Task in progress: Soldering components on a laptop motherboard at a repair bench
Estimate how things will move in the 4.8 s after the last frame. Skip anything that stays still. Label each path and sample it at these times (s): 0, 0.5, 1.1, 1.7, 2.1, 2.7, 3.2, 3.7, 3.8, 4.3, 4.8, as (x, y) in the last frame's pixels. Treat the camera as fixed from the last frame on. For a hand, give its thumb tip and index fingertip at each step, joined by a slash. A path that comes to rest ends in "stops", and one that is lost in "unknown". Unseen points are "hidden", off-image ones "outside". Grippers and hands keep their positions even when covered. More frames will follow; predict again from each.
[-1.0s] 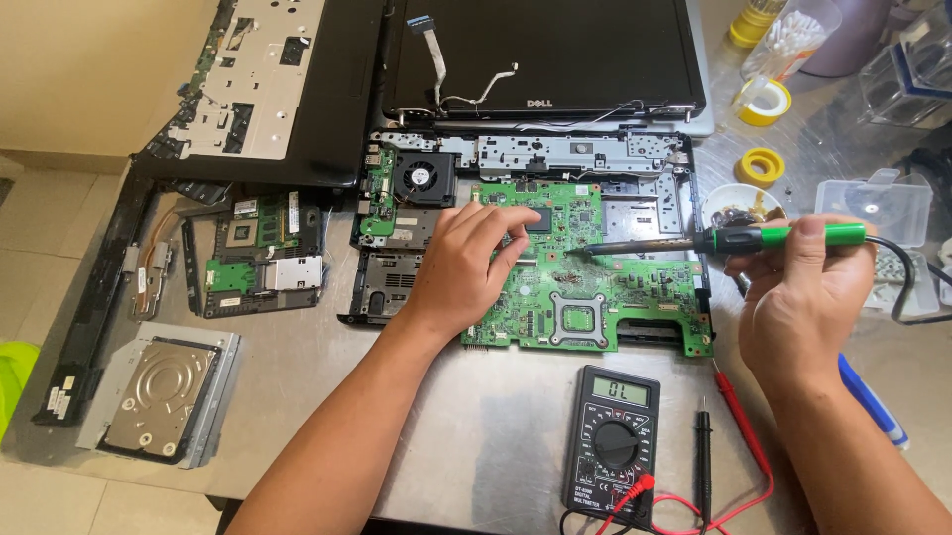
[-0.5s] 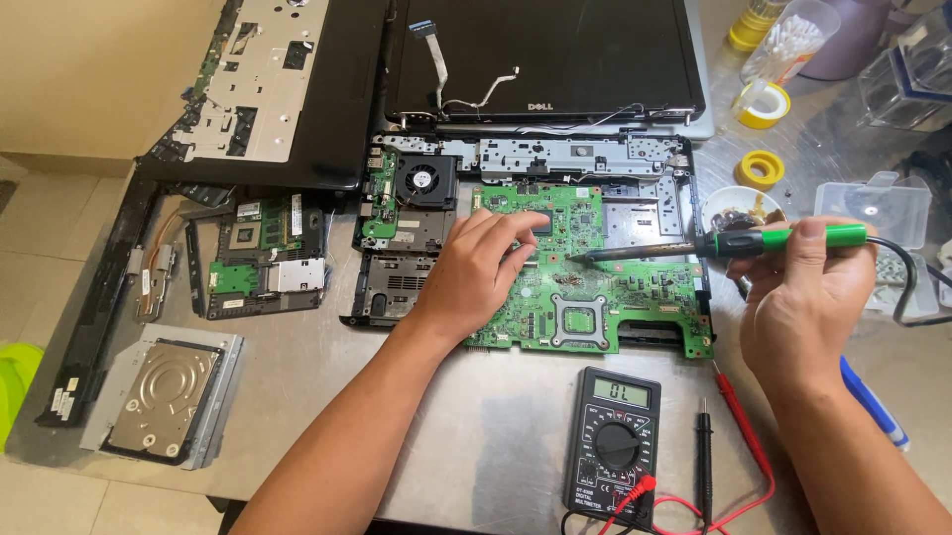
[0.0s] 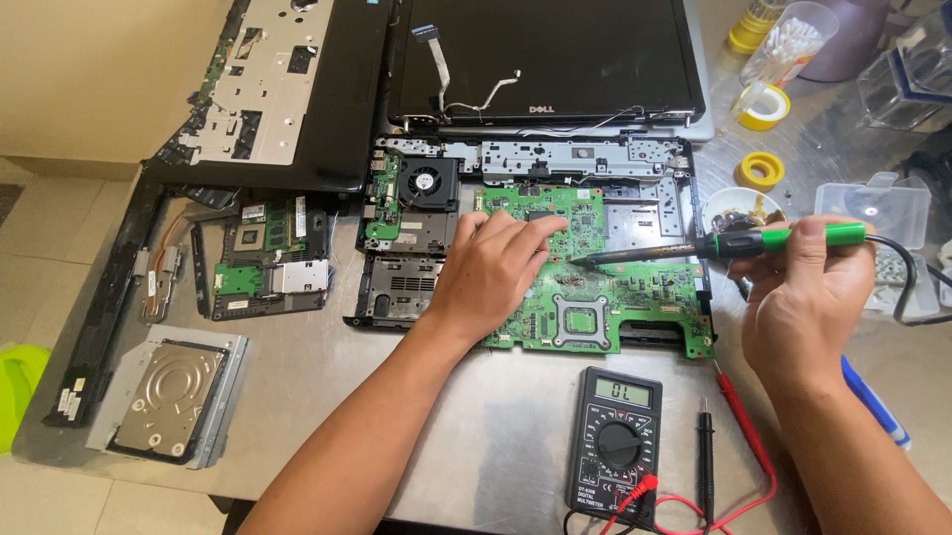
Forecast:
green-handled soldering iron: (724, 245) (725, 240) (727, 245) (729, 248) (731, 255) (732, 261) (731, 262) (730, 265) (729, 266) (731, 268) (737, 265)
left hand: (542, 251)/(561, 224) (540, 252)/(558, 223) (545, 250)/(568, 226) (549, 244)/(577, 225) stops
right hand: (814, 218)/(814, 224) (812, 217)/(811, 225) (815, 217)/(813, 224) (819, 222)/(825, 232) (823, 233)/(826, 240) (824, 247)/(828, 246) (823, 249)/(829, 246) (822, 258)/(827, 251) (821, 259)/(828, 251) (820, 261)/(828, 252) (830, 261)/(836, 252)

